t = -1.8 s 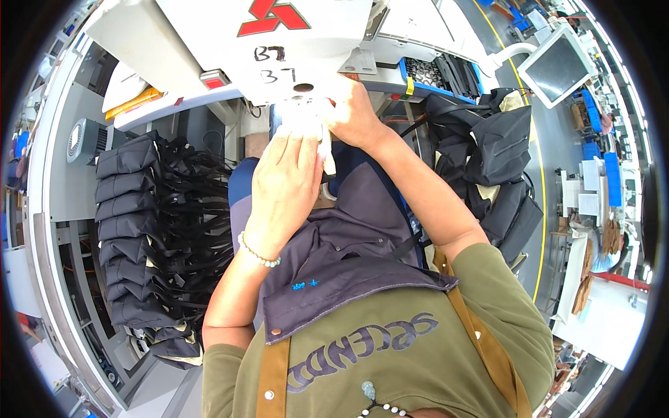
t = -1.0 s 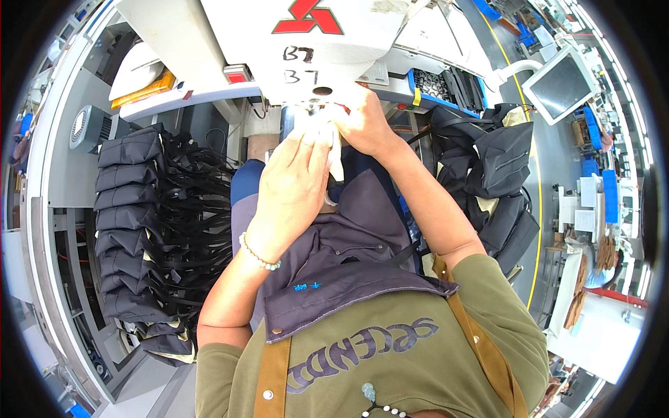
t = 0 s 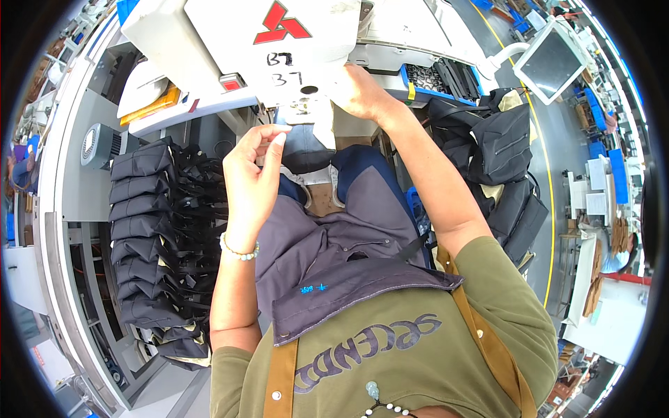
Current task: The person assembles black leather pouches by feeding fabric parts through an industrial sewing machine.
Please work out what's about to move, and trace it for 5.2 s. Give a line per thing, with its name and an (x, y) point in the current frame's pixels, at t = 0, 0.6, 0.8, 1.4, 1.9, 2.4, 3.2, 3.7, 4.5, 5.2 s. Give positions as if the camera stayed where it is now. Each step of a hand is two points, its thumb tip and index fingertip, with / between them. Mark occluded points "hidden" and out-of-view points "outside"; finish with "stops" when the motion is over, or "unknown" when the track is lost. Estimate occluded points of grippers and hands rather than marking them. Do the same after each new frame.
black pouch with cream lining: (311, 148) (317, 162) (319, 153) (315, 153) (316, 151) (313, 138) (298, 163) (291, 158) (302, 224) (311, 237)
left hand: (278, 137)/(284, 131) (298, 139)/(308, 119) (331, 171)/(330, 143) (332, 187)/(338, 153) (346, 178)/(350, 147) (361, 154)/(358, 128) (259, 130)/(263, 117) (261, 111)/(271, 105) (276, 180)/(281, 187) (288, 205)/(294, 211)
right hand: (321, 93)/(312, 86) (329, 111)/(310, 105) (325, 110)/(312, 102) (330, 113)/(324, 113) (336, 113)/(324, 106) (338, 99)/(312, 80) (306, 106)/(311, 104) (313, 104)/(319, 103) (319, 192)/(331, 193) (364, 105)/(363, 99)

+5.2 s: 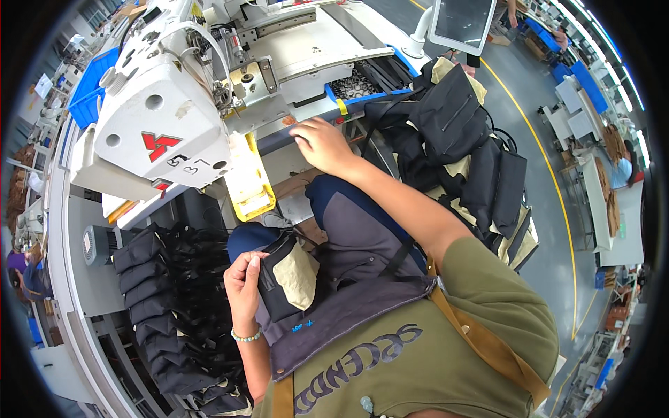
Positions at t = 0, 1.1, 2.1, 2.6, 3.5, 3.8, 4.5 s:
black pouch with cream lining: (286, 278) (296, 251) (299, 261) (282, 255) (306, 261) (308, 257) (267, 275)
thread snips on orange cord: (289, 121) (283, 214) (271, 231) (281, 113) (292, 113) stops
left hand: (257, 257)/(265, 260) (269, 236)/(270, 233) (278, 254)/(276, 242) (259, 264)/(244, 244) (284, 254)/(256, 223) (291, 256)/(257, 219) (207, 262)/(208, 228)
right hand: (299, 141)/(297, 136) (277, 205)/(282, 222) (274, 227)/(282, 223) (284, 113)/(279, 110) (289, 234)/(290, 240) (289, 228)/(289, 235) (278, 246)/(273, 251)

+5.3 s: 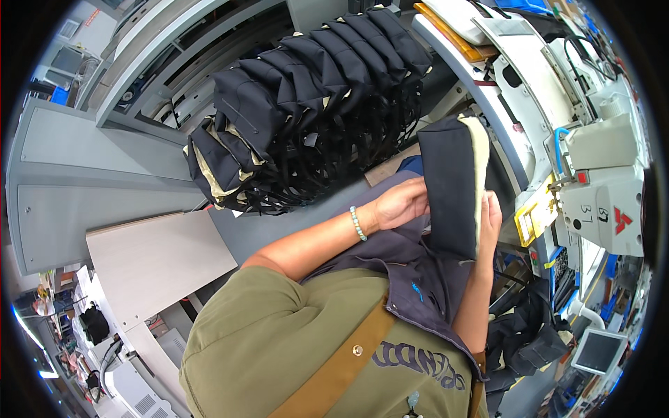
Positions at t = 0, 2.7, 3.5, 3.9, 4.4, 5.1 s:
black pouch with cream lining: (541, 350) (535, 345) (422, 269) (416, 273) (395, 213) (449, 263)
right hand: (483, 193)/(475, 202) (531, 354)/(529, 364) (445, 264)/(445, 255) (442, 272)/(456, 237) (463, 250)/(468, 240) (478, 287)/(475, 287)

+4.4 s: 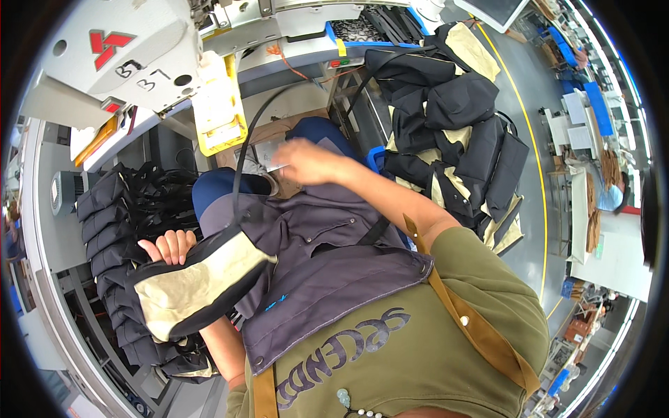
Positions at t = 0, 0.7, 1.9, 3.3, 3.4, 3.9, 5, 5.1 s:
black pouch with cream lining: (199, 284) (255, 231) (309, 233) (277, 229) (277, 229) (277, 229) (243, 239) (243, 239)
left hand: (143, 238)/(170, 264) (193, 187)/(213, 209) (282, 220)/(297, 213) (271, 209)/(261, 208) (271, 208)/(261, 208) (257, 196)/(256, 200) (222, 190)/(217, 209) (225, 189)/(220, 207)
right hand: (287, 171)/(278, 162) (290, 204)/(295, 202) (254, 216)/(277, 206) (266, 187)/(270, 190) (267, 188)/(270, 191) (278, 173)/(269, 181) (390, 32)/(393, 30) (389, 36)/(392, 33)

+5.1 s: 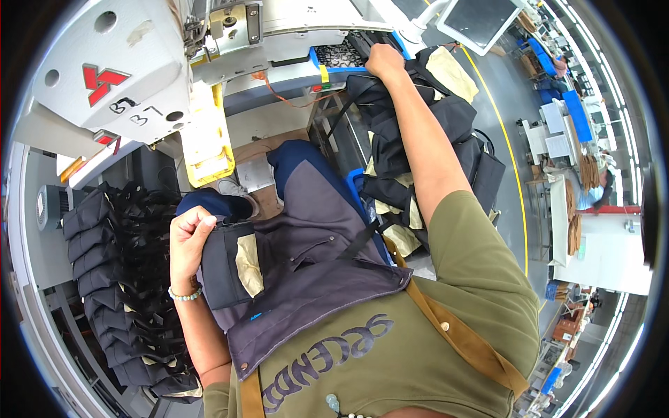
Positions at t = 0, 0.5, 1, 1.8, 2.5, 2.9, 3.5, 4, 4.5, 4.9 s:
black pouch with cream lining: (232, 264) (233, 261) (233, 262) (235, 275) (258, 258) stops
short black strap strip: hidden hidden hidden hidden (260, 204) (270, 161) (281, 168) (269, 176) (261, 181) (258, 176)
left hand: (213, 215)/(208, 232) (220, 209)/(220, 216) (218, 211)/(223, 222) (214, 208)/(223, 222) (248, 199)/(253, 195) (235, 195)/(241, 194) (241, 194)/(252, 194) (237, 196)/(245, 198) (226, 192)/(238, 199) (229, 196)/(239, 204)
right hand: (372, 61)/(375, 58) (335, 52)/(338, 51) (352, 55)/(355, 56) (365, 42)/(363, 44) (254, 192)/(243, 189) (281, 164)/(271, 144) (284, 155)/(264, 161) (264, 179)/(258, 173) (256, 184)/(253, 182) (249, 190)/(245, 177)

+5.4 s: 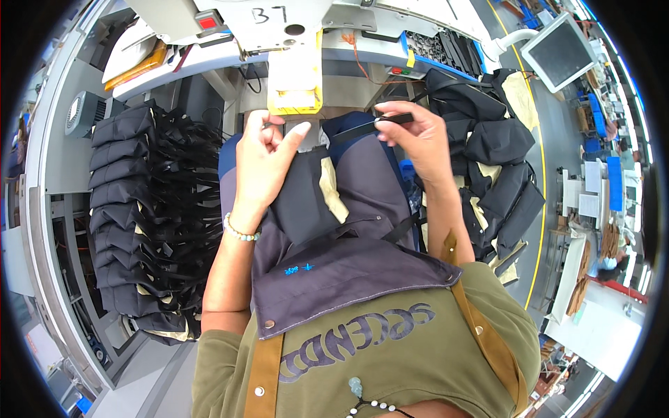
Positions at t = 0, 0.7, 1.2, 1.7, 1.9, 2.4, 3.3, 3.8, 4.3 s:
black pouch with cream lining: (309, 196) (254, 190) (288, 205) (310, 169) (313, 165) (300, 168) (307, 195) (350, 206) (332, 201)
left hand: (300, 127)/(286, 135) (240, 113)/(253, 135) (300, 177)/(274, 180) (303, 133)/(281, 143) (308, 134)/(283, 139) (297, 134)/(272, 138) (279, 141)/(274, 164) (320, 200)/(347, 186) (287, 161)/(302, 165)
right hand: (380, 125)/(378, 110) (326, 7)/(317, 6) (337, 30)/(314, 22) (322, 39)/(304, 21) (319, 41)/(300, 23) (338, 81)/(326, 66) (325, 117)/(300, 102) (315, 160)/(323, 168) (327, 143)/(342, 155)

